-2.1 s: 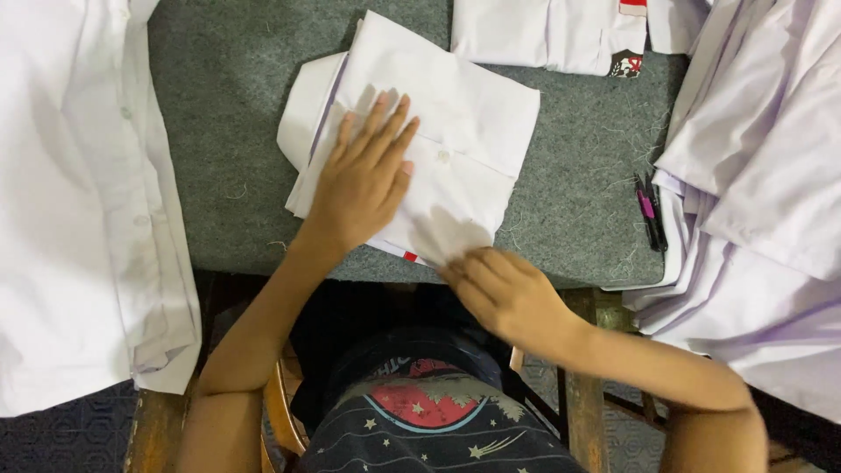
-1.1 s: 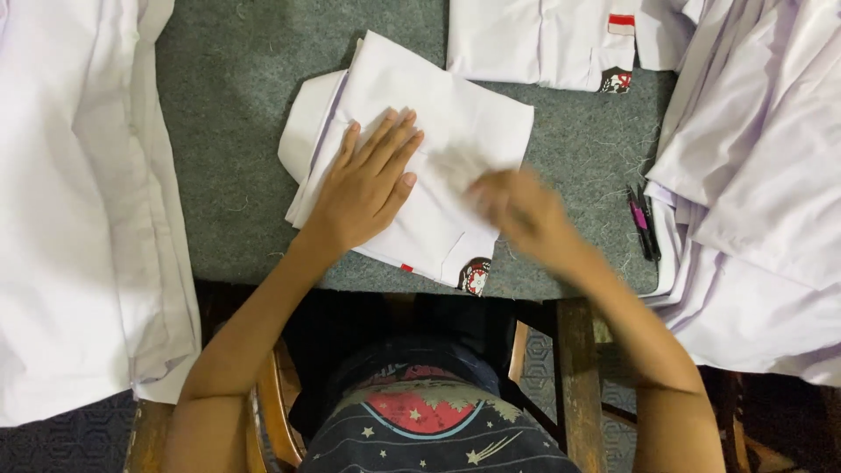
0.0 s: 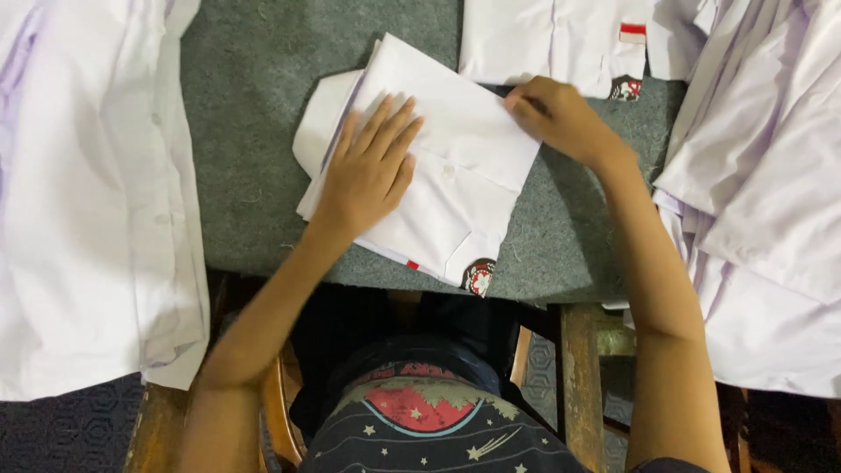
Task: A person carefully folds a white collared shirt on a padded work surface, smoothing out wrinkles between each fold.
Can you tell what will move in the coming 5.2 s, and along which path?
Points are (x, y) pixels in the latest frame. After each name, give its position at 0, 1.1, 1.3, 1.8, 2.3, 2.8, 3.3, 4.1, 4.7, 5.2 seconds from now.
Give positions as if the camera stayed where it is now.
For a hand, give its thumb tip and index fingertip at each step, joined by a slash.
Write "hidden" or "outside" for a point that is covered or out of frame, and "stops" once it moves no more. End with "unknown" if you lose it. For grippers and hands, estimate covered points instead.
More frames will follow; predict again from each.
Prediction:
folded white collared shirt: (420, 168) (444, 193) stops
left hand: (411, 153)/(420, 119) (360, 91)/(339, 74) (347, 107)/(329, 80) (347, 243)/(328, 228) (354, 289)/(345, 268) (352, 281)/(343, 260) (350, 279)/(344, 260) (340, 233)/(335, 225) (344, 113)/(341, 120) (356, 120)/(340, 124)
right hand: (511, 104)/(503, 109) (522, 237)/(523, 236) (535, 231)/(548, 227) (480, 149)/(493, 115) (511, 107)/(505, 109) (565, 94)/(574, 77) (533, 102)/(532, 109) (530, 115)/(536, 122) (531, 117)/(537, 135) (528, 127)/(537, 136)

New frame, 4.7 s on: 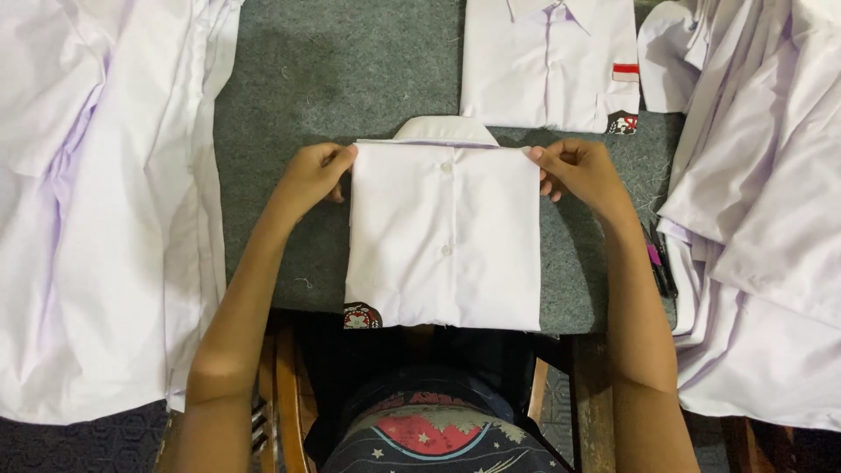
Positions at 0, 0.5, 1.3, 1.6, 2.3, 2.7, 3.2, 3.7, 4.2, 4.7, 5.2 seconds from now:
left hand: (354, 153)/(353, 159) (365, 159)/(351, 162) (360, 162)/(358, 153) (362, 161)/(357, 150) (368, 166)/(357, 165) (365, 167)/(357, 164) (363, 167)/(354, 162) (435, 219)/(431, 171) (434, 222)/(429, 174) (437, 223)/(430, 188) (378, 311)/(392, 275)
right hand: (530, 150)/(538, 165) (527, 159)/(538, 167) (532, 159)/(534, 154) (534, 164)/(535, 157) (536, 162)/(533, 150) (532, 159)/(536, 146) (536, 147)/(529, 153) (433, 206)/(439, 165) (434, 207)/(439, 171) (355, 187)/(345, 169) (362, 195)/(346, 167)

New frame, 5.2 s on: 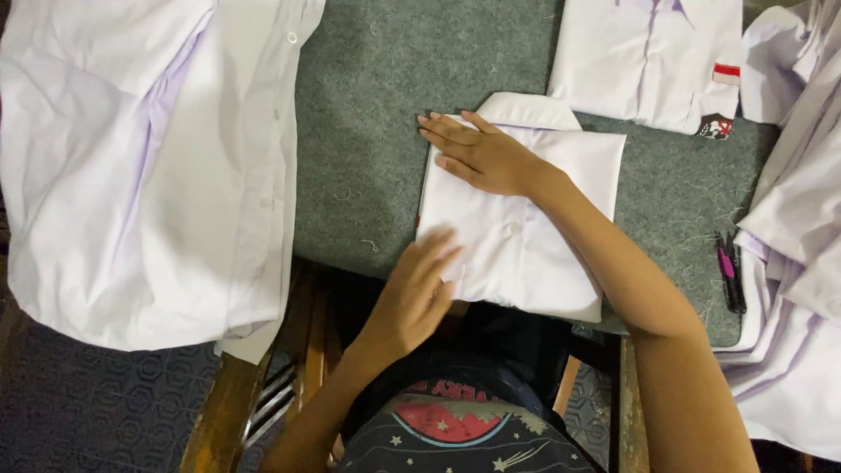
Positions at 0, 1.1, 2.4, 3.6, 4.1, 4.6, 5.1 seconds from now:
left hand: (450, 282)/(468, 248) (413, 288)/(403, 273) (493, 220)/(479, 166) (495, 201)/(495, 154) (494, 203)/(496, 156) (499, 263)/(536, 223) (481, 241)/(500, 216)
right hand: (438, 164)/(423, 134) (435, 161)/(420, 134) (602, 220)/(606, 180) (595, 299)/(595, 279) (595, 315)/(607, 289) (496, 309)/(497, 277) (513, 310)/(509, 283)

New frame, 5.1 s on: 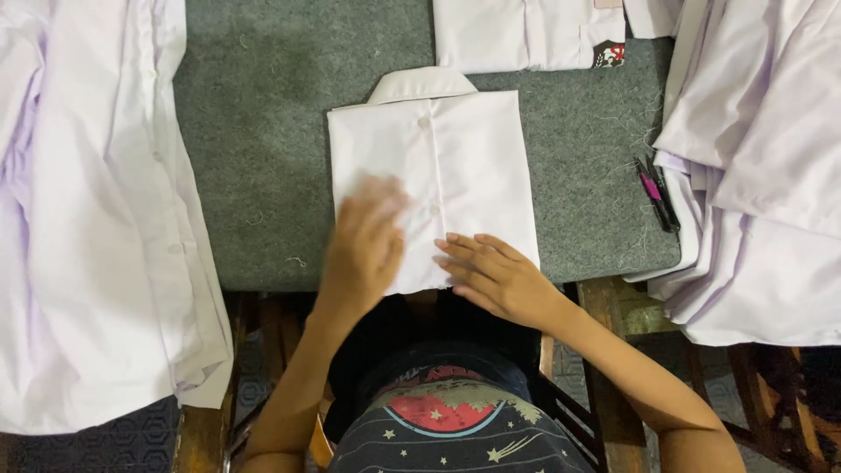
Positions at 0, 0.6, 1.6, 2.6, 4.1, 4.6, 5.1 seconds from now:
folded white collared shirt: (434, 184) (432, 186) (443, 168) (453, 177) stops
left hand: (397, 230)/(408, 201) (350, 165)/(334, 194) (525, 118)/(513, 65) (359, 99)/(358, 90) (388, 85)/(393, 78) (448, 145)/(472, 114) (451, 149)/(475, 119)
right hand: (447, 290)/(437, 264) (426, 211)/(434, 163) (458, 155)/(433, 132) (528, 94)/(532, 87) (554, 127)/(547, 120) (537, 249)/(543, 211) (528, 247)/(530, 206)

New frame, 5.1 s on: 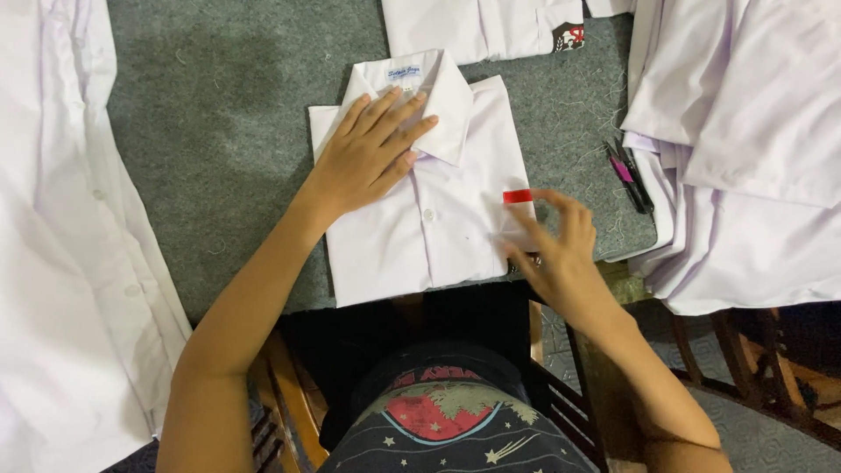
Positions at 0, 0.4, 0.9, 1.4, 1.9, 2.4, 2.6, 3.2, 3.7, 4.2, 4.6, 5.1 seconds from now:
left hand: (417, 156)/(438, 122) (415, 157)/(440, 128) (413, 157)/(438, 128) (411, 192)/(411, 140) (409, 194)/(399, 141) (404, 265)/(389, 213) (405, 294)/(383, 224) (483, 285)/(472, 227) (311, 179)/(318, 168) (308, 114)/(307, 107) (319, 115)/(310, 100) (338, 143)/(315, 158)
right hand: (507, 247)/(504, 206) (476, 271)/(461, 250) (479, 300)/(472, 292) (422, 255)/(402, 231) (414, 325)/(396, 257) (444, 225)/(451, 169) (464, 199)/(452, 159) (361, 132)/(366, 83) (508, 97)/(513, 75) (495, 98)/(496, 100) (497, 103)/(502, 96) (492, 130)/(514, 133)

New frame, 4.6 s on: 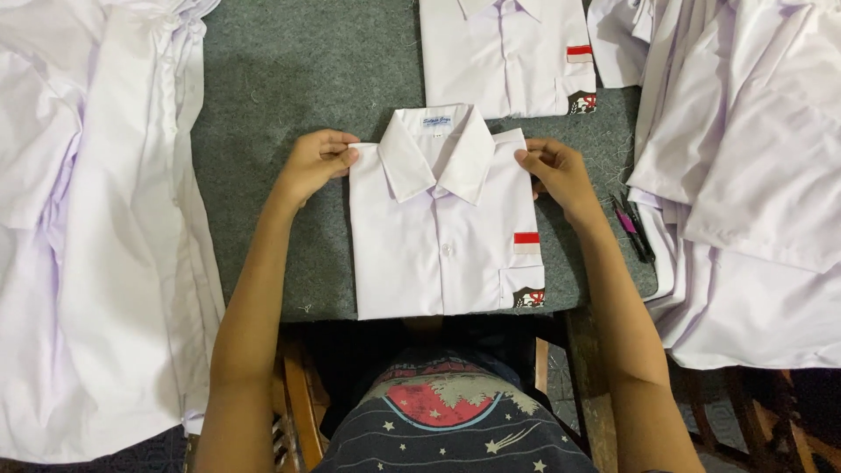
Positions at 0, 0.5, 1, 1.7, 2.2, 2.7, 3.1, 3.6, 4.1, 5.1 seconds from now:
folded white collared shirt: (444, 217) (447, 221) (462, 203) (512, 20) (506, 35) stops
left hand: (362, 151)/(355, 139) (375, 176)/(353, 187) (384, 156)/(384, 149) outside outside/(425, 11) outside outside (476, 14)/outside (483, 20)/outside (383, 211)/(384, 183)
right hand: (516, 153)/(521, 148) (510, 176)/(529, 180) (541, 170)/(537, 166) outside outside/(569, 7) outside outside (553, 10)/outside (555, 20)/outside (419, 183)/(406, 157)

